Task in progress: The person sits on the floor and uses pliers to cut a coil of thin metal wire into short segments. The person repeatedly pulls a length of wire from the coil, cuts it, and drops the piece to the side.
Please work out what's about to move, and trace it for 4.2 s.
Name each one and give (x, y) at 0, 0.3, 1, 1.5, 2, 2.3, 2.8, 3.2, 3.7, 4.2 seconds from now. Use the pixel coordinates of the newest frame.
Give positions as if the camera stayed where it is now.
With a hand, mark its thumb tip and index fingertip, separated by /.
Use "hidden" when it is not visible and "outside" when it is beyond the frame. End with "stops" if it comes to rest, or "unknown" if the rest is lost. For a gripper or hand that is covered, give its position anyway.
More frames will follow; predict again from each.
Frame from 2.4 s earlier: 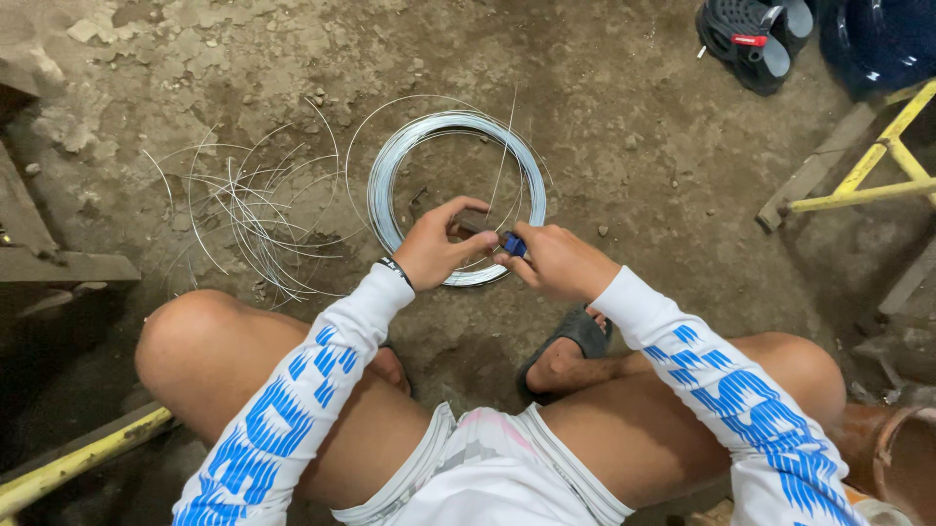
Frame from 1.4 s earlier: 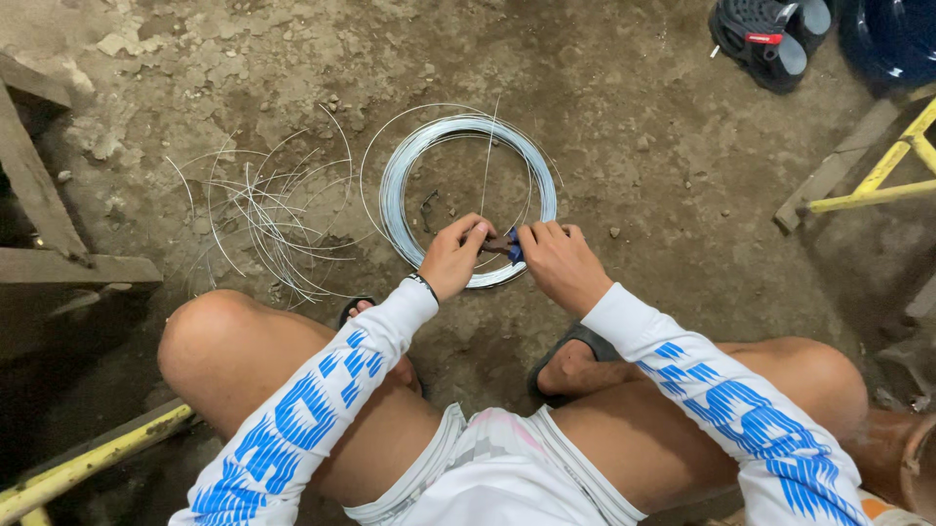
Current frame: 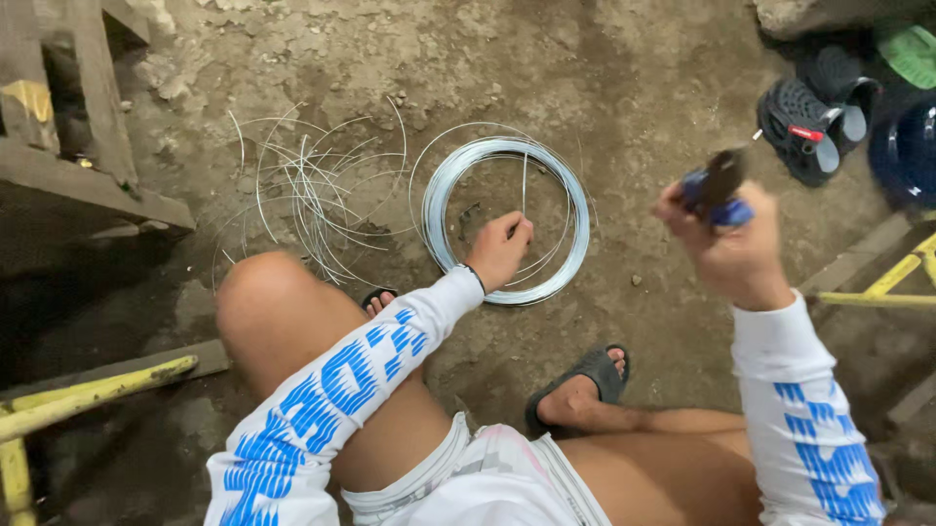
blue-handled pliers: (717, 193) outside (238, 26) (648, 112) (530, 361) (541, 353) stops
short cut wire segment: (525, 183) (536, 176) (533, 140) (526, 171) (542, 145) (553, 138) (547, 138) (548, 137) (548, 142) (546, 154)
long curved wire strand: (443, 133) (443, 133) (443, 133) (443, 133) (443, 133) (443, 133) (443, 133) (573, 238) (579, 238) (578, 294)
left hand: (528, 223)/(525, 238) (537, 230)/(534, 242) (538, 228)/(534, 233) (531, 212)/(527, 222) (537, 180)/(523, 195) (543, 178)/(529, 196) (537, 185)/(527, 203) (537, 187)/(526, 203) (539, 183)/(529, 201) (544, 176)/(533, 192)
right hand: (653, 207)/(669, 200) outside (220, 57)/(246, 42) (621, 131)/(627, 127) (541, 370)/(540, 343) (564, 282)/(570, 272) (591, 227)/(592, 221) (592, 227)/(584, 223) (593, 233)/(590, 235) (609, 251)/(602, 255)

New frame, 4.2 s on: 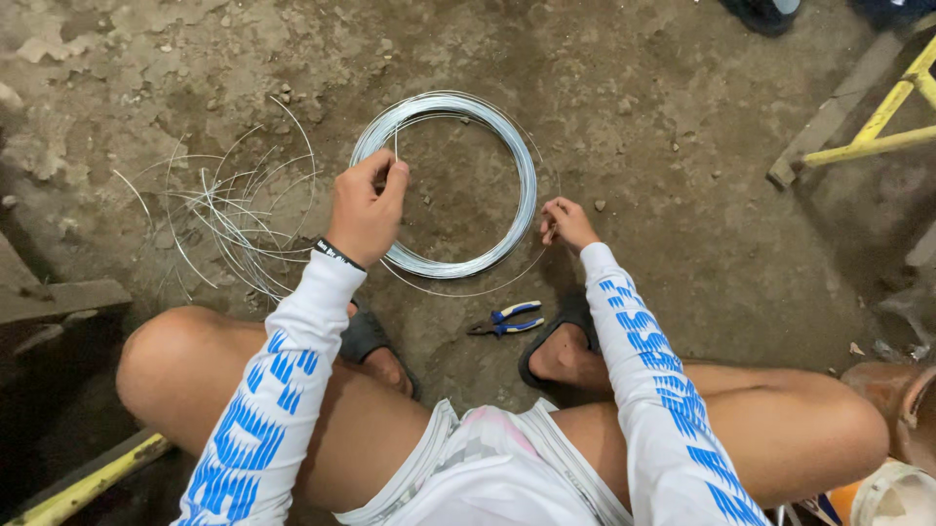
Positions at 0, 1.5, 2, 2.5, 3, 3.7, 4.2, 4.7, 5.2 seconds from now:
short cut wire segment: (396, 136) (400, 229) (429, 212) (411, 184) (472, 172) (446, 154) (425, 135) (422, 127) (423, 123)
long curved wire strand: (546, 245) (590, 35) (516, 120) (468, 165) (505, 145) (495, 135) (505, 130) (504, 111) (508, 117)
left hand: (401, 162)/(399, 181) (329, 149)/(356, 139) (347, 152)/(383, 132) (317, 133)/(348, 115) (461, 167)/(460, 158) (416, 140)/(417, 139) (390, 126)/(390, 122) (406, 124)/(405, 121) (398, 122)/(396, 117)
right hand: (545, 201)/(540, 207) (626, 89)/(617, 99) (511, 159)/(506, 160) (466, 215)/(462, 211) (486, 178)/(485, 175) (483, 182)/(481, 178) (507, 187)/(504, 176) (498, 159)/(496, 146) (501, 163)/(496, 166)

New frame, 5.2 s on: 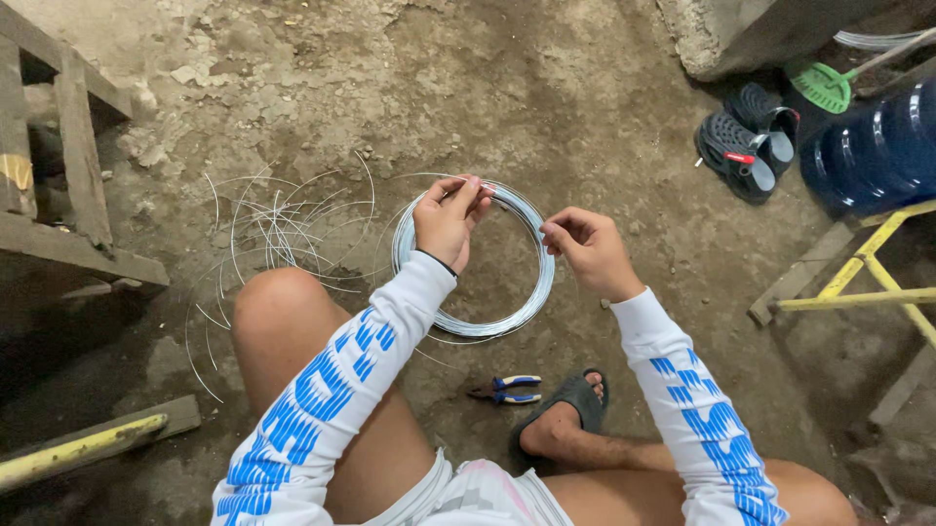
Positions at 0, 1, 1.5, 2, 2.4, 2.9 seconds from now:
short cut wire segment: (490, 188) (471, 171) (483, 191) (513, 251) (533, 259) (525, 247)
long curved wire strand: (532, 212) (537, 211) (532, 193) (552, 210) (564, 215) (536, 202)
left hand: (471, 183)/(469, 180) (442, 162)/(441, 161) (507, 188)/(503, 183) (509, 213)/(517, 213) (519, 279)/(529, 277) (519, 263)/(526, 260)
right hand: (548, 229)/(542, 232) (571, 242)/(570, 231) (525, 197)/(528, 180) (559, 206)/(557, 200) (572, 211)/(571, 202) (553, 234)/(552, 207)

